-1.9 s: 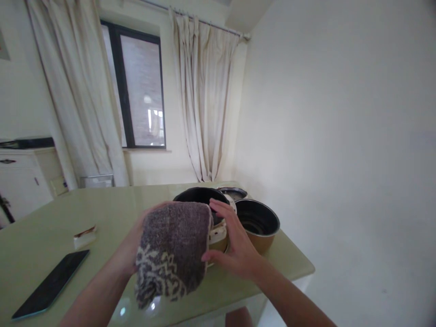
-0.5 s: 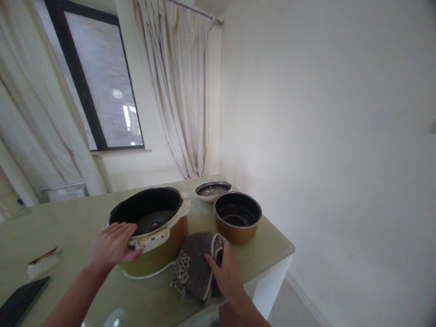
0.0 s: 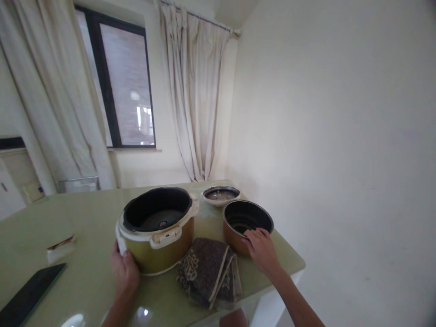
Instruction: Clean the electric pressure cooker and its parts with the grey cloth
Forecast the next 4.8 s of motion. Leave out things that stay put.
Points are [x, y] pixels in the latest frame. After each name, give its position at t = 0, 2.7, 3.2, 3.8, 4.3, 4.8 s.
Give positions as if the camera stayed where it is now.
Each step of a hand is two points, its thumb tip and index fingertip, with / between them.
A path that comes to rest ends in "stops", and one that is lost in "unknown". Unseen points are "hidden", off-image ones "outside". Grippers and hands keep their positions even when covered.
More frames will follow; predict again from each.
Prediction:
green and white pressure cooker body: [157, 234] [160, 247] stops
copper-coloured inner pot with black lining: [247, 225] [159, 203] [159, 203] [159, 203] hidden hidden
white and maroon cooker lid: [221, 195] [241, 258] [203, 236] [138, 198] [157, 205] [161, 206]
right hand: [246, 237]/[243, 238] [274, 266]/[266, 266] unknown

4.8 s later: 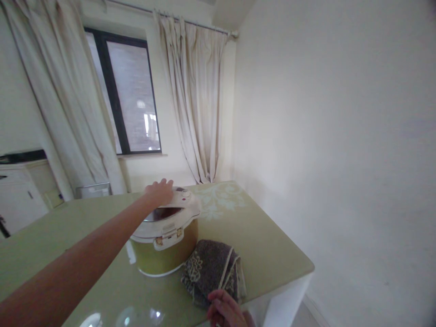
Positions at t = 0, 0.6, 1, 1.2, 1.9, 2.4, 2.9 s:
left hand: [170, 189]/[170, 188] [171, 188]/[171, 186] [171, 189]/[173, 186] [172, 189]/[174, 185] [121, 199]/[135, 197] unknown
right hand: [215, 298]/[210, 300] [192, 222]/[190, 217] [175, 196]/[176, 189] [172, 204]/[177, 189] [175, 205]/[176, 189] [179, 194]/[176, 182] [181, 188]/[178, 190]

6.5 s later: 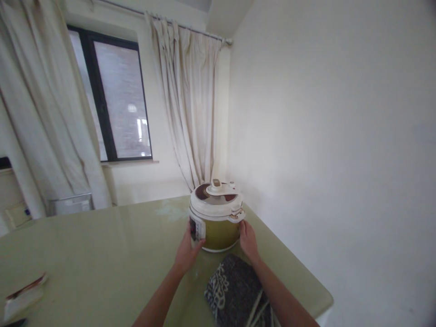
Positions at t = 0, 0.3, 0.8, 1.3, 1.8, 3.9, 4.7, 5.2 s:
grey patterned cloth: [237, 292] [237, 292] [237, 292] [237, 292] [237, 292] [237, 292] [237, 292] [246, 311]
green and white pressure cooker body: [217, 229] [217, 229] [217, 229] [217, 229] [217, 229] [206, 235] [172, 266] [163, 280]
white and maroon cooker lid: [217, 196] [217, 196] [217, 196] [217, 196] [217, 196] [204, 200] [171, 222] [160, 231]
left hand: [202, 239]/[190, 224] [182, 260]/[181, 271] [185, 263]/[179, 284] [187, 263]/[184, 285] [188, 263]/[184, 286] [203, 240]/[176, 228] [168, 273]/[133, 258] [142, 294]/[116, 269]
right hand: [241, 223]/[238, 220] [242, 243]/[238, 241] [244, 244]/[240, 240] [244, 245]/[240, 241] [243, 244]/[240, 240] [243, 244]/[239, 241] [206, 234]/[202, 221] [214, 300]/[210, 268]

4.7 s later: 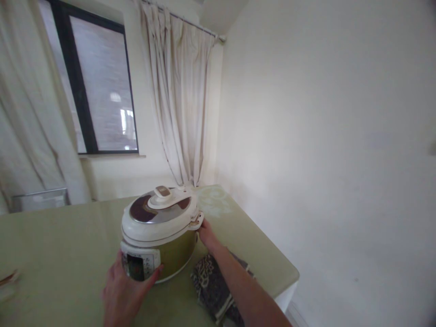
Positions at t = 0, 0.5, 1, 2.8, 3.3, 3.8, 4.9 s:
grey patterned cloth: [215, 288] [228, 282] [231, 271] [180, 213] [144, 237] [173, 225] [159, 244]
green and white pressure cooker body: [161, 255] [151, 269] hidden [149, 275] [144, 283] [149, 276] [147, 276]
white and maroon cooker lid: [161, 213] [150, 221] hidden [145, 222] stops
left hand: [157, 260]/[121, 248] [132, 280]/[103, 259] unknown
right hand: [195, 225]/[191, 212] [200, 280]/[198, 254] [228, 263]/[228, 250] [180, 212]/[181, 200] [150, 270]/[151, 237] [182, 234]/[182, 216] [157, 236]/[167, 213]

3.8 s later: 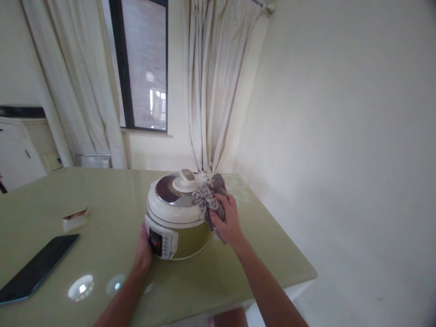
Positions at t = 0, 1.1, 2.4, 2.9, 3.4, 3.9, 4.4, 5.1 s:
grey patterned cloth: [211, 200] [202, 203] [219, 200] [210, 236] [211, 212] [244, 233] [233, 268] [218, 251]
green and white pressure cooker body: [180, 237] [178, 241] [179, 239] [179, 239] [178, 238] [186, 244] stops
left hand: [143, 223]/[156, 219] [147, 227]/[155, 219] [145, 229]/[155, 222] [144, 230]/[153, 222] [143, 231]/[153, 223] [179, 256]/[176, 240] [227, 237]/[232, 221] [202, 222]/[212, 218]
right hand: [212, 210]/[213, 195] [192, 206]/[201, 189] [212, 181]/[213, 177] [228, 219]/[212, 207] [209, 214]/[211, 200] [259, 213]/[254, 214] [290, 231]/[260, 236] [243, 252]/[240, 237]

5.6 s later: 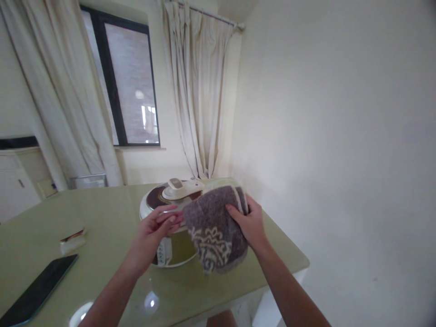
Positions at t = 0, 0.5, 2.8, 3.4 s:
grey patterned cloth: [216, 228] [189, 203] [168, 211] [181, 213]
left hand: [174, 218]/[174, 209] [139, 240]/[142, 231] unknown
right hand: [227, 206]/[228, 201] [182, 214]/[183, 191] [152, 233]/[147, 208] [167, 232]/[167, 202]

